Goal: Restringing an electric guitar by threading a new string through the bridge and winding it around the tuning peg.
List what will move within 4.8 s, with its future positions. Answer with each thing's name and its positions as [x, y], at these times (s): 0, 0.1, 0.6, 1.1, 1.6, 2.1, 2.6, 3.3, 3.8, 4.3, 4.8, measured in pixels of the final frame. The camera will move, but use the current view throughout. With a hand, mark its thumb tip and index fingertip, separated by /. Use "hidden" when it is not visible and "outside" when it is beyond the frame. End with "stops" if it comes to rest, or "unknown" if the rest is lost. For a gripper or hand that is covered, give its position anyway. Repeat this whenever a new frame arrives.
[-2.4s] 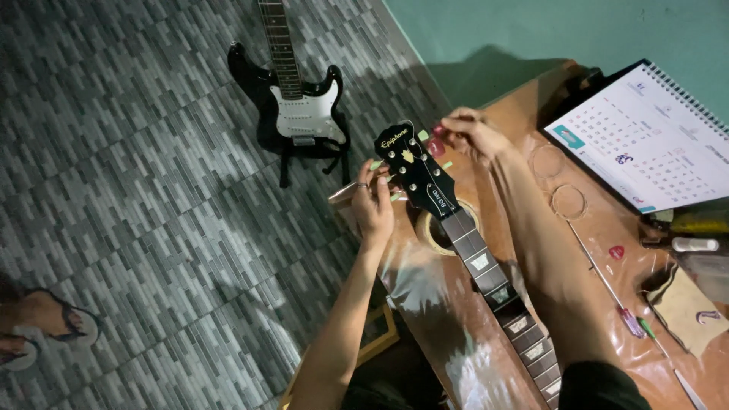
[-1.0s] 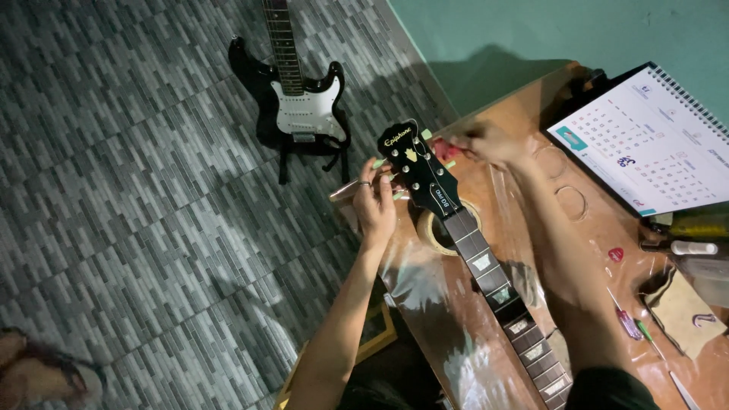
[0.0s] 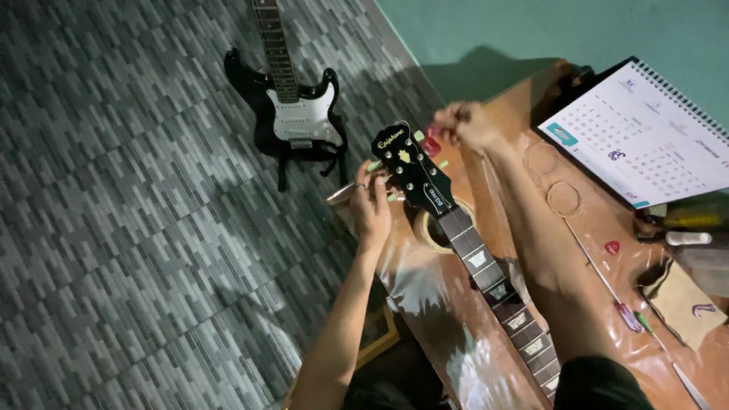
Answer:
red string winder: [433, 138] [444, 152] [437, 133] [436, 140] [443, 151] [443, 139] [436, 136] [447, 151] [436, 139] [452, 141] [469, 152]
left hand: [380, 179]/[370, 162] [381, 180]/[369, 164] [379, 179]/[368, 162] [380, 178]/[370, 162] [368, 177]/[345, 165] [440, 142]/[442, 140] [433, 137]/[434, 129] stops
right hand: [431, 114]/[438, 127] [441, 143]/[453, 155] [443, 112]/[450, 127] [438, 128]/[449, 138] [452, 141]/[460, 154] [453, 120]/[459, 134] [442, 111]/[447, 127] [451, 138]/[468, 154] [444, 110]/[449, 125] [447, 133]/[453, 134] [459, 151]/[461, 151]

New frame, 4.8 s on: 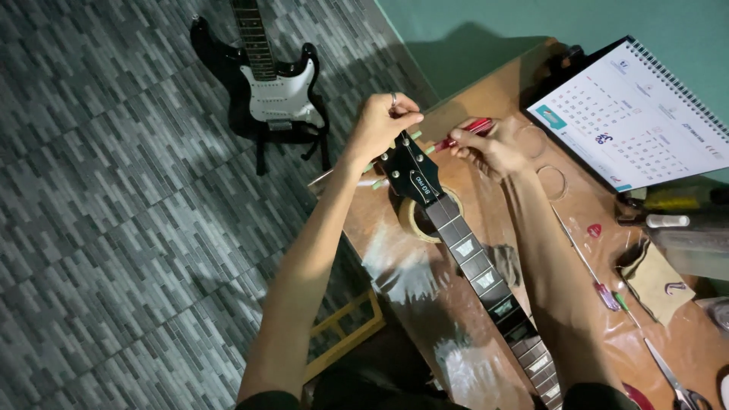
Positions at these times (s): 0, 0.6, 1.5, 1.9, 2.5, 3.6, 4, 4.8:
red string winder: [459, 134] [458, 135] [437, 132] [437, 145] [434, 134] [442, 150] [445, 155] [434, 133]
right hand: [449, 134]/[450, 133] [458, 129]/[457, 129] [433, 119]/[439, 136] [430, 122]/[442, 142] [435, 109]/[436, 118] [432, 143]/[446, 154] [445, 149]/[468, 159] [445, 114]/[446, 122]

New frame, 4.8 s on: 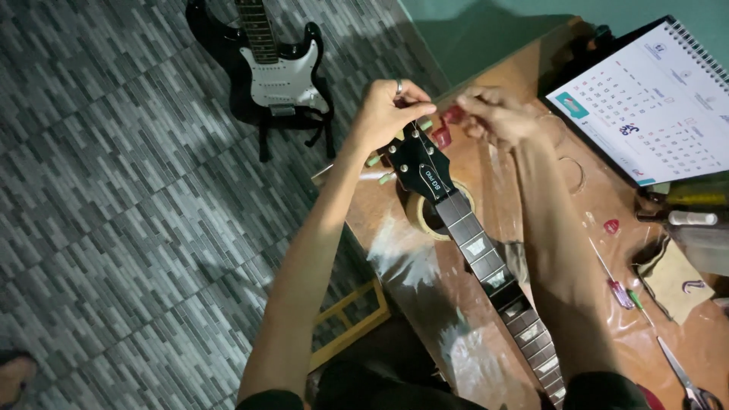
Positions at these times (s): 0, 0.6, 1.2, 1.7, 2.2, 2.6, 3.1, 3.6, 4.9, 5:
red string winder: [447, 123] [454, 130] [457, 144] [447, 123] [451, 128] stops
thin metal guitar string: [431, 162] [430, 163] [432, 163] [430, 162] [436, 170] [442, 171] stops
left hand: [433, 111]/[432, 101] [433, 113]/[431, 102] [434, 112]/[433, 104] [434, 110]/[433, 101] [433, 157]/[435, 150] [425, 159]/[428, 159] [414, 167]/[417, 165] [420, 162]/[422, 161] [427, 157]/[429, 153] [427, 155]/[431, 155]
right hand: [458, 102]/[459, 110] [470, 119]/[465, 120] [464, 151]/[460, 146] [457, 105]/[454, 105] [465, 136]/[475, 118] [459, 176]/[460, 171] [448, 156]/[446, 152] [452, 171]/[446, 162] [448, 144]/[457, 141] [452, 146]/[458, 142]

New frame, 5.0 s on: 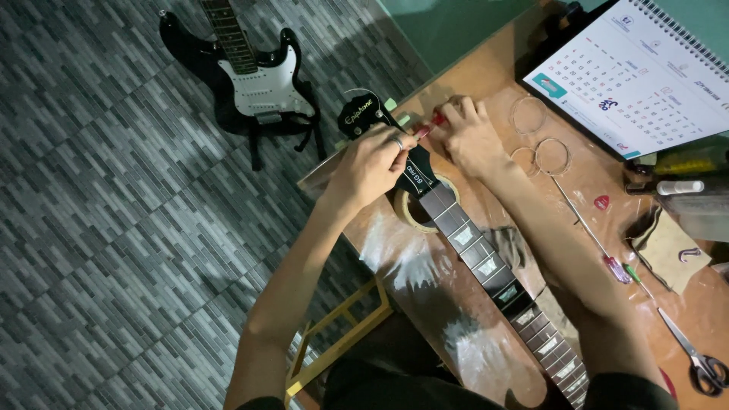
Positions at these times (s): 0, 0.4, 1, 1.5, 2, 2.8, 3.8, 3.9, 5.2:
red string winder: [432, 123] [434, 138] [433, 138] [432, 128] [419, 123] [428, 137] [470, 126] [472, 133] [489, 141]
left hand: [405, 151]/[408, 151] [414, 136]/[423, 133] [403, 149]/[408, 142] [401, 153]/[406, 142] [399, 151]/[405, 141] [400, 153]/[405, 142] [417, 145]/[412, 139] [425, 142]/[412, 139] [422, 138]/[409, 118]
right hand: [433, 139]/[439, 134] [445, 149]/[437, 145] [444, 131]/[447, 130] [445, 109]/[447, 109] [410, 105]/[422, 110] [414, 134]/[427, 136] [482, 109]/[490, 111] [485, 120]/[495, 120] [476, 181]/[473, 180]

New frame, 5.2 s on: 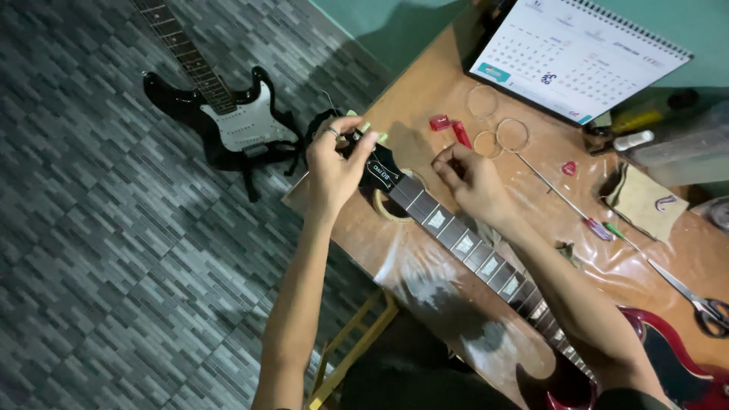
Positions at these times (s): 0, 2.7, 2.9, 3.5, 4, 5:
thin metal guitar string: [386, 169] hidden outside [598, 333] [636, 354] [609, 342]
right hand: [435, 164]/[432, 164] outside/[652, 406] outside [569, 377]/[561, 381] outside outside

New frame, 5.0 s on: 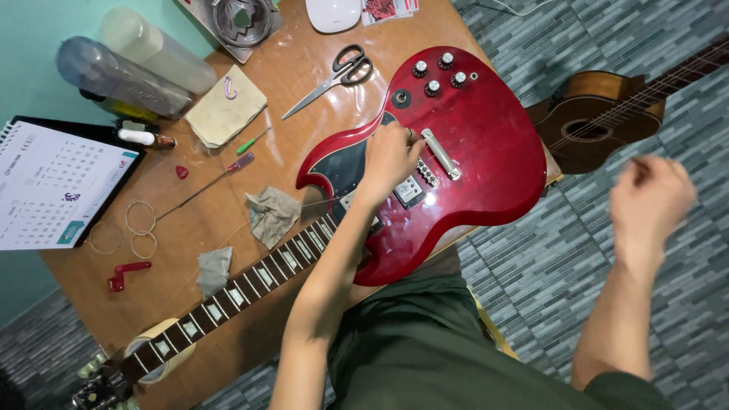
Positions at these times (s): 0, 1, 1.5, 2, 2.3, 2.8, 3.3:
thin metal guitar string: [325, 202] [299, 214] [317, 212] [321, 205] [323, 196] [327, 202] [327, 208]
left hand: [421, 140]/[405, 161] [363, 199]/[360, 195] [384, 187]/[381, 184] [385, 164]/[384, 167] [389, 167]/[392, 170] [405, 186]/[394, 190] [423, 153]/[420, 140]
right hand: [636, 165]/[631, 159] [463, 150]/[463, 150] [457, 149]/[459, 149] [457, 148]/[459, 149] [497, 140]/[499, 138] [608, 188]/[610, 185] [532, 180]/[565, 141]

